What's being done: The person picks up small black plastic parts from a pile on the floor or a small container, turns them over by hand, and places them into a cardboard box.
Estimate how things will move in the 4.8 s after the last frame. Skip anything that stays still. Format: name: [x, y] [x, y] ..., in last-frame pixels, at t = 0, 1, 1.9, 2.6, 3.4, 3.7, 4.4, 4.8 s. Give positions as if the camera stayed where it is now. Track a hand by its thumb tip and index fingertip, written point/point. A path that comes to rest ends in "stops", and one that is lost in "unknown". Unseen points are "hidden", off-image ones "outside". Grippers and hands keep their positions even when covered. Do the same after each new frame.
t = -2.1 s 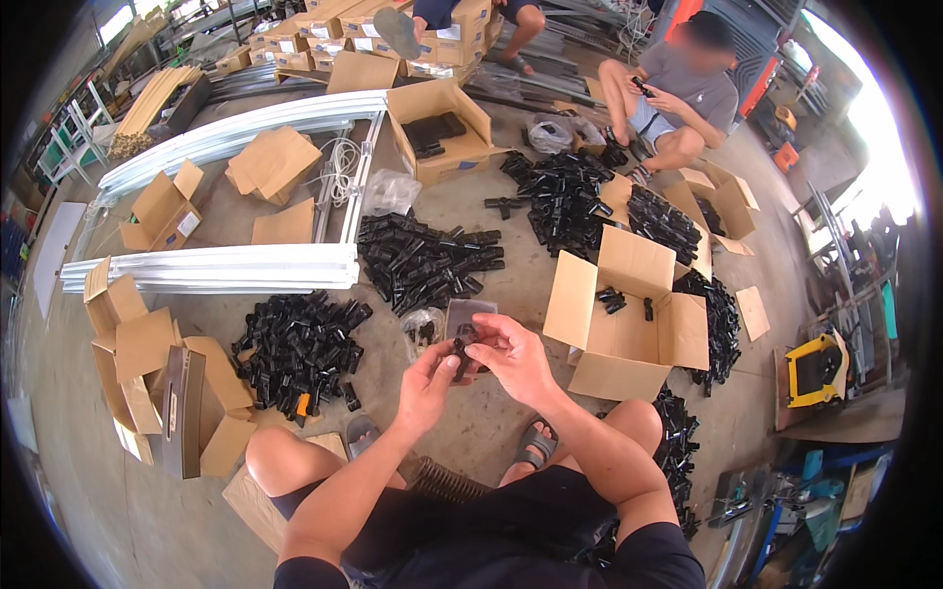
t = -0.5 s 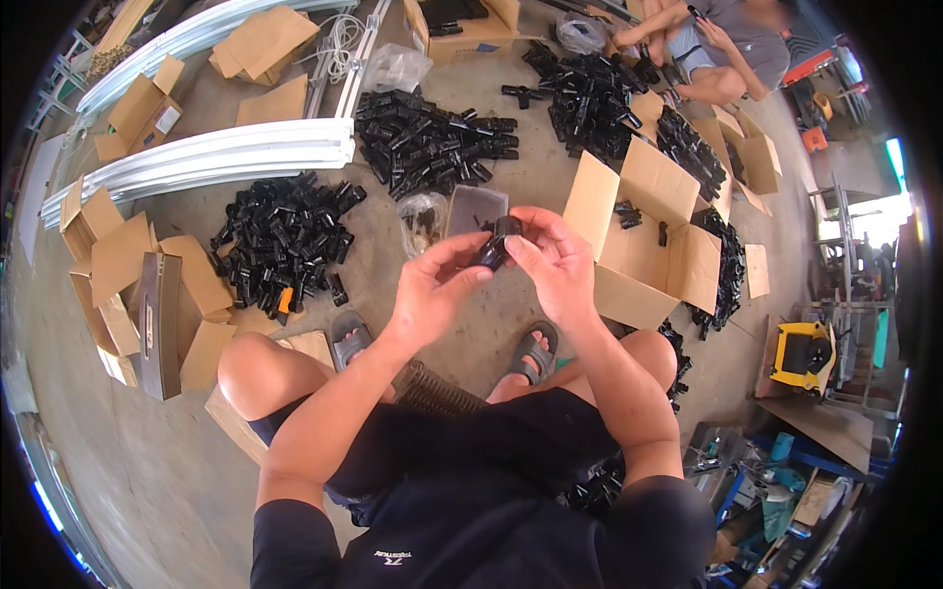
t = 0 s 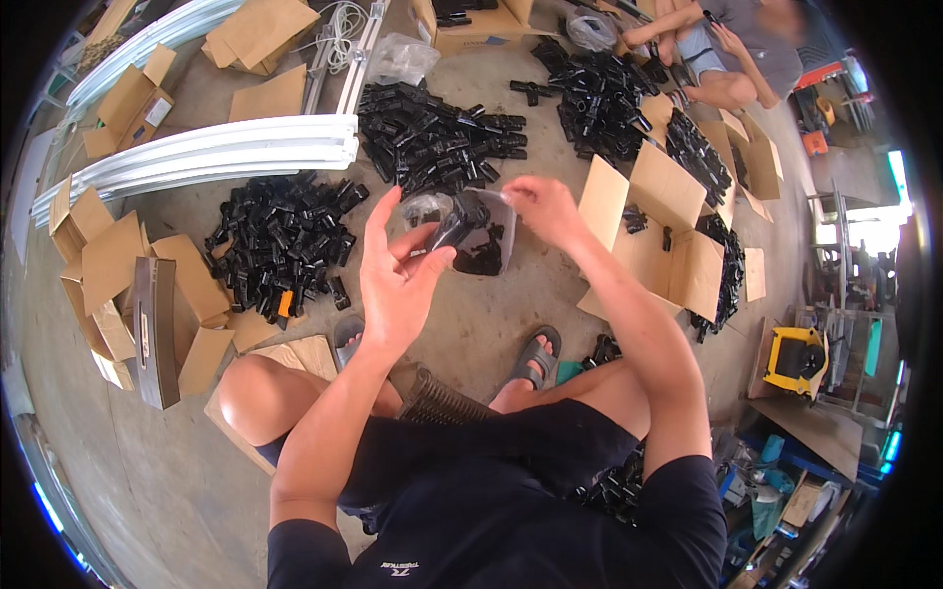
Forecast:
black plastic pipe connector: [455, 225] [471, 229] [482, 255] [391, 199] [382, 197] [358, 178] [458, 211] [493, 216]
left hand: [448, 255]/[397, 196] [449, 258]/[441, 196] [463, 277]/[472, 221] [384, 230]/[377, 201] [377, 227]/[368, 200] [353, 208]/[346, 183] [456, 236]/[448, 208] [473, 236]/[473, 207]
right hand: [505, 193]/[504, 192] [512, 197]/[503, 182] [500, 257]/[499, 243] [447, 232]/[451, 233] [409, 240]/[414, 231] [418, 285]/[417, 272] [474, 311]/[463, 295] [528, 239]/[525, 220]

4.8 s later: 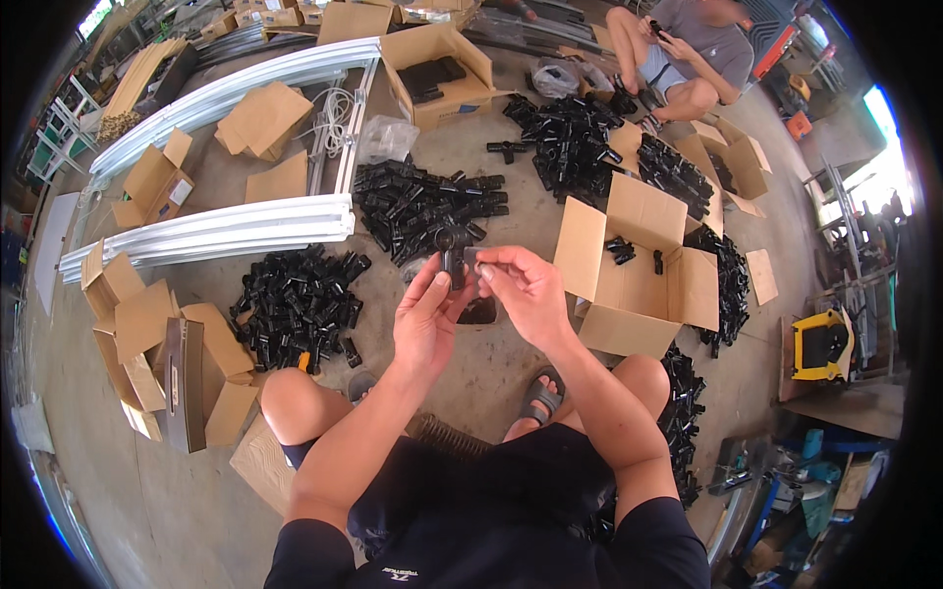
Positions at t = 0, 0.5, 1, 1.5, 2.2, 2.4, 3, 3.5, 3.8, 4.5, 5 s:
left hand: [441, 279]/[441, 255] [447, 278]/[447, 254] [448, 278]/[448, 254] [450, 280]/[450, 257] [456, 287]/[455, 263] [452, 285]/[451, 262] [454, 290]/[454, 266] [450, 291]/[451, 267] [453, 292]/[454, 269] [445, 289]/[447, 267] [438, 290]/[438, 267]
right hand: [486, 273]/[480, 258] [480, 265]/[476, 254] [483, 264]/[479, 251] [484, 265]/[481, 253] [481, 268]/[493, 271] [479, 273]/[487, 268] [473, 277]/[489, 271] [476, 277]/[489, 271] [475, 276]/[489, 275] [476, 277]/[488, 272] [469, 279]/[485, 280]

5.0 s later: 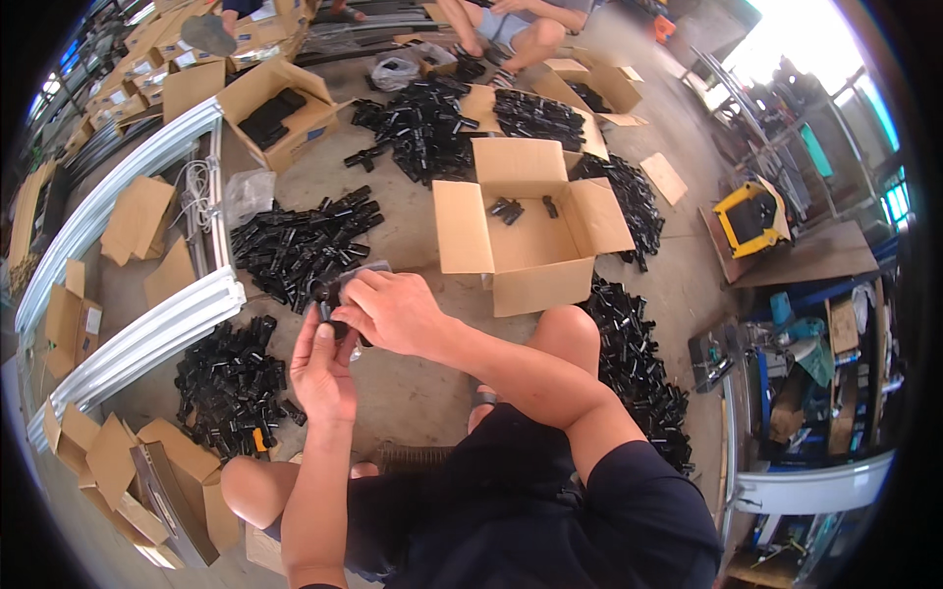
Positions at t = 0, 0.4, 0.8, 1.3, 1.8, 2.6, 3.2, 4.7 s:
black plastic pipe connector: [330, 306] [337, 304] [340, 313] [225, 360] hidden hidden hidden hidden
black plastic pipe connector: [508, 211] [508, 211] [508, 211] [508, 211] [508, 211] [512, 224] [501, 250] [352, 339]
left hand: [325, 330]/[318, 307] [328, 332]/[323, 308] [334, 332]/[327, 311] [249, 370]/[240, 376] [301, 342]/[308, 330] [382, 355]/[387, 352] [414, 361]/[417, 354] [355, 343]/[357, 321]
right hand: [345, 310]/[360, 304] [347, 309]/[359, 303] [344, 310]/[360, 306] [352, 315]/[382, 314] [462, 194]/[476, 207] [511, 219]/[521, 205] [504, 243]/[509, 229] [351, 314]/[336, 296]

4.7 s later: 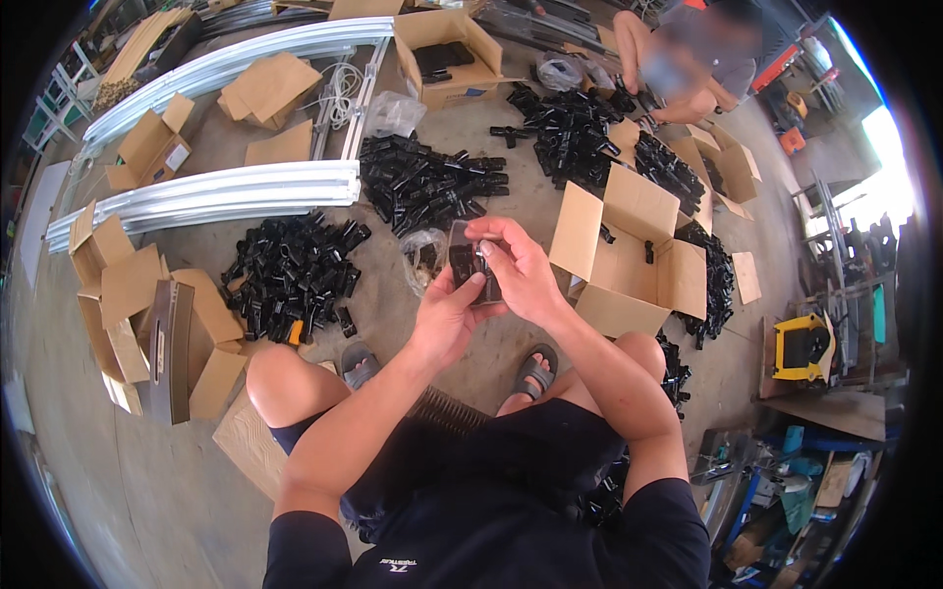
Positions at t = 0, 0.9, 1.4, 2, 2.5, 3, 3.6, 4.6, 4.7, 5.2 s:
black plastic pipe connector: [473, 269] [460, 272] [456, 275] [455, 258] [460, 242] [474, 258] [484, 259] stops
left hand: [476, 273]/[485, 256] [434, 255]/[469, 248] [440, 256]/[466, 247] [446, 256]/[449, 234] [465, 263]/[468, 238] [473, 279]/[474, 249] stops
right hand: [487, 247]/[480, 225] [490, 268]/[487, 241] [474, 268]/[476, 255] [466, 278]/[468, 231] [470, 276]/[473, 222] [481, 275]/[477, 235] [489, 271]/[481, 237] [491, 253]/[487, 223] stops

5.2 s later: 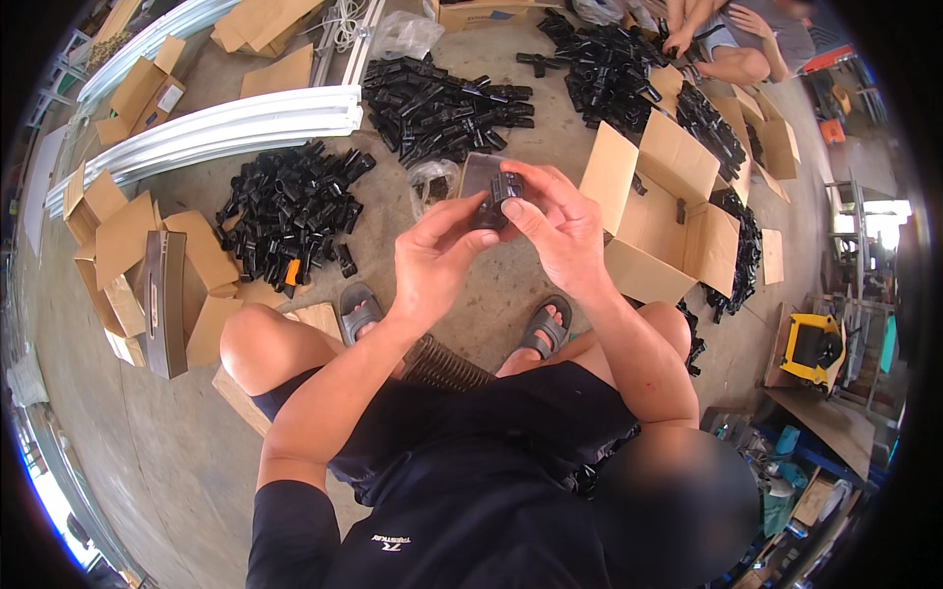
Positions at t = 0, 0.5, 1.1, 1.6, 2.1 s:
black plastic pipe connector: [498, 200] [502, 204] [441, 162] [465, 179] [471, 191]
left hand: [490, 237]/[484, 197] [497, 241]/[492, 200] [441, 198]/[391, 142] [451, 206]/[413, 147] [459, 219]/[433, 157]
right hand: [507, 207]/[504, 168] [517, 209]/[514, 172] [508, 179]/[511, 171] [493, 222]/[494, 220] [482, 221]/[482, 217]

